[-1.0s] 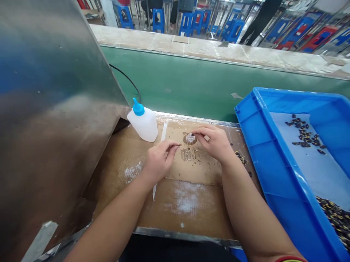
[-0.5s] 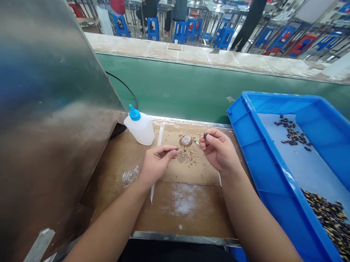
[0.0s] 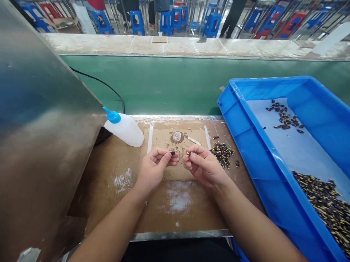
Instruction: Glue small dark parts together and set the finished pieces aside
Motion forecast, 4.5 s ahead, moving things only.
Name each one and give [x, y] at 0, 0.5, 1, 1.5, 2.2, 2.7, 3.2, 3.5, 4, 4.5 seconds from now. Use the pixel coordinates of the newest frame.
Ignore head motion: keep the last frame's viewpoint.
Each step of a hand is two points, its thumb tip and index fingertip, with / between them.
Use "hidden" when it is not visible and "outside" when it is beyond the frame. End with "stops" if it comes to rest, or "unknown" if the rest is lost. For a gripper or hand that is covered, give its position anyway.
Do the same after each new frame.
small dark shell piece: [173, 153] [173, 153] [173, 153] [173, 153] [170, 152] [167, 152] [166, 151] [165, 150] [164, 150] [171, 151]
small black and yellow body piece: [188, 154] [190, 150] [194, 146] [190, 146] [180, 135] [176, 136] [176, 136] [182, 137] [174, 155] [178, 150]
left hand: [172, 154]/[171, 155] [173, 156]/[171, 155] [174, 155]/[171, 157] [175, 155]/[171, 156] [170, 153]/[169, 154] [168, 153]/[167, 154] [167, 152]/[167, 153] [167, 152]/[166, 150] [164, 150]/[164, 148] [172, 155]/[171, 151]
right hand: [190, 155]/[188, 152] [192, 152]/[190, 150] [196, 148]/[192, 147] [191, 147]/[191, 144] [183, 134]/[177, 134] [178, 135]/[175, 137] [180, 135]/[175, 137] [186, 138]/[184, 136] [176, 157]/[176, 153] [180, 153]/[181, 152]

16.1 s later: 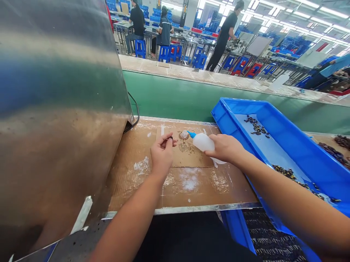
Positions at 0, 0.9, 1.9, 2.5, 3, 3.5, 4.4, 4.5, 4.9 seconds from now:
white glue bottle with blue nozzle: [205, 143] [204, 142] [190, 128] [147, 120] stops
small dark shell piece: [170, 139] [170, 138] [158, 133] [152, 128] [170, 135] [176, 140] [179, 140] stops
small black and yellow body piece: hidden hidden hidden hidden [199, 139] [206, 135] [191, 129] [190, 129] [188, 129]
left hand: [172, 137]/[171, 134] [172, 138]/[172, 134] [157, 133]/[157, 128] [151, 129]/[146, 127] [171, 136]/[167, 133] [178, 140]/[173, 137] [179, 139]/[178, 139] stops
right hand: [206, 151]/[211, 144] [205, 150]/[209, 142] [188, 133]/[193, 126] [149, 133]/[153, 117] [202, 142]/[196, 130] [206, 137]/[203, 133] [193, 129]/[190, 129] [193, 128]/[190, 129] [191, 129]/[186, 129]

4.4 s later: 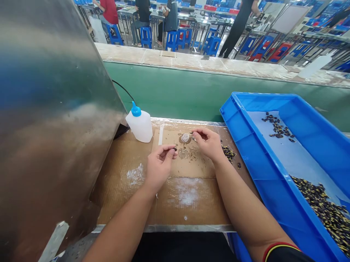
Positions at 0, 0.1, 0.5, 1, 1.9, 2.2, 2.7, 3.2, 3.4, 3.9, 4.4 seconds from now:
small dark shell piece: [175, 149] [176, 149] [176, 150] [176, 150] [173, 148] [178, 148] [181, 151] [178, 150] [179, 151] [181, 152] [184, 152]
small black and yellow body piece: [191, 133] [190, 134] [188, 133] [188, 134] [196, 139] [188, 148] [190, 150] [188, 153] stops
left hand: [174, 149]/[174, 147] [175, 149]/[175, 147] [175, 150]/[176, 148] [176, 150]/[176, 148] [174, 146]/[171, 147] [179, 151]/[177, 149] [181, 153]/[179, 152] [179, 151]/[176, 152] [179, 151]/[176, 152] [181, 154]/[177, 153] [184, 154]/[180, 154]
right hand: [194, 133]/[191, 133] [194, 133]/[190, 133] [191, 133]/[186, 133] [190, 133]/[186, 134] [200, 140]/[198, 138] [193, 149]/[190, 148] [196, 151]/[192, 150] [191, 157]/[191, 151] stops

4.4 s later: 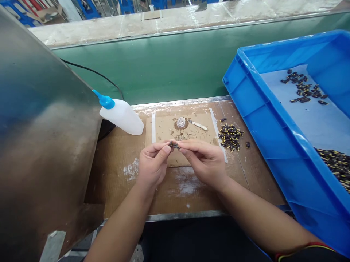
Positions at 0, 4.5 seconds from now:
small dark shell piece: [172, 145] outside
small black and yellow body piece: [176, 146] outside
right hand: [182, 151]/[178, 146] outside

